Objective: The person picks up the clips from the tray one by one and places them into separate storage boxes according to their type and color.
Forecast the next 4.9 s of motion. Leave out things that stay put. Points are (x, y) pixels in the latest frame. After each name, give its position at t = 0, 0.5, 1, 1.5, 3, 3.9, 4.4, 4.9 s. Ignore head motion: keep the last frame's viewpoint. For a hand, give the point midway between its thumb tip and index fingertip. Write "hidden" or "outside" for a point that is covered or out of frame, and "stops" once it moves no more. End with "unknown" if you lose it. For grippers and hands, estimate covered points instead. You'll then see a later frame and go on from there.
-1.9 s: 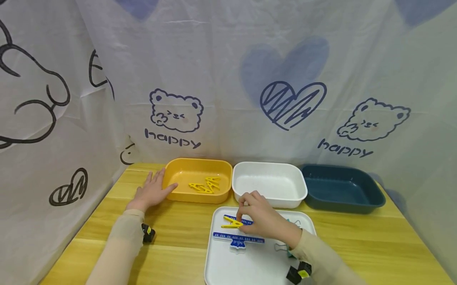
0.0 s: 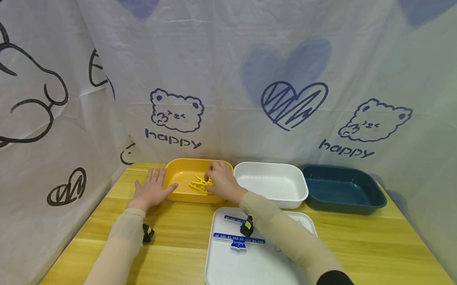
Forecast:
right hand: (205, 183) (202, 179) (203, 178) (204, 179) (203, 176) (213, 173) (227, 174) (242, 179)

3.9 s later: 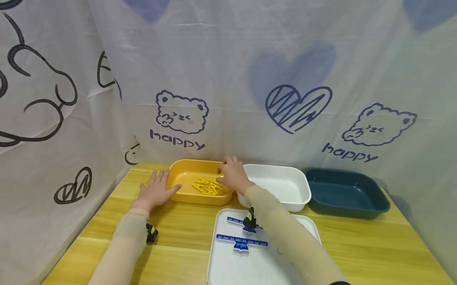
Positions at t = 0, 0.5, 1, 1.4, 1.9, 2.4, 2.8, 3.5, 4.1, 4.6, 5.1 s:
right hand: (216, 175) (230, 176) (245, 181) (252, 185) (259, 192) (266, 198) (268, 206) (265, 223) (266, 228) (267, 230) (266, 226)

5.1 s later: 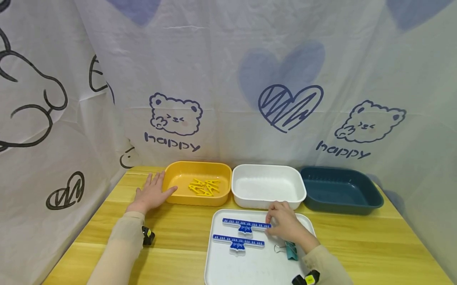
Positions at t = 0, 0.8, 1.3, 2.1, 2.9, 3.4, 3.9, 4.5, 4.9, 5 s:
long blue clip: (246, 225) (252, 208) (258, 197) (268, 184) stops
right hand: (263, 224) (267, 211) (274, 202) (281, 189) (280, 184) stops

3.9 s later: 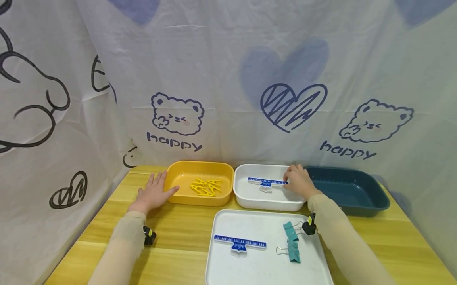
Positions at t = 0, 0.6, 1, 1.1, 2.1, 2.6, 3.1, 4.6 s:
right hand: (280, 183) (279, 186) (279, 186) (280, 186) (279, 185) (277, 192) (276, 202) (257, 237)

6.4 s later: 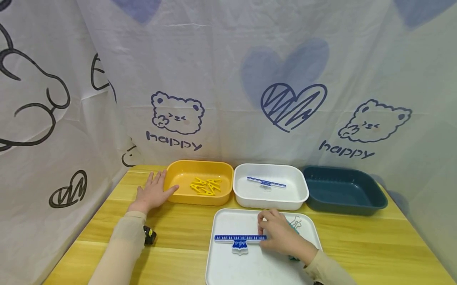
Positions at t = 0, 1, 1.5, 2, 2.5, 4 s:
long blue clip: (241, 240) (249, 219) (257, 201) (263, 191) (266, 186) (262, 192)
right hand: (258, 236) (266, 217) (272, 202) (278, 193) (279, 189) (276, 193)

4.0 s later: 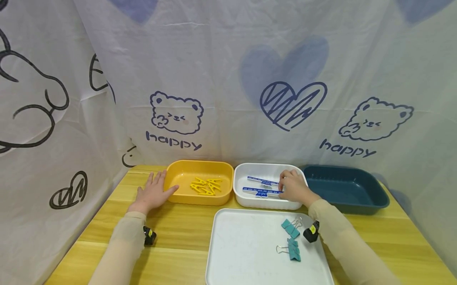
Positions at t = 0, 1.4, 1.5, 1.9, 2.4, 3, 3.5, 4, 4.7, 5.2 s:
right hand: (276, 192) (278, 191) (278, 191) (283, 190) (290, 194) (297, 207) (298, 220) (293, 226) (294, 223) (293, 227)

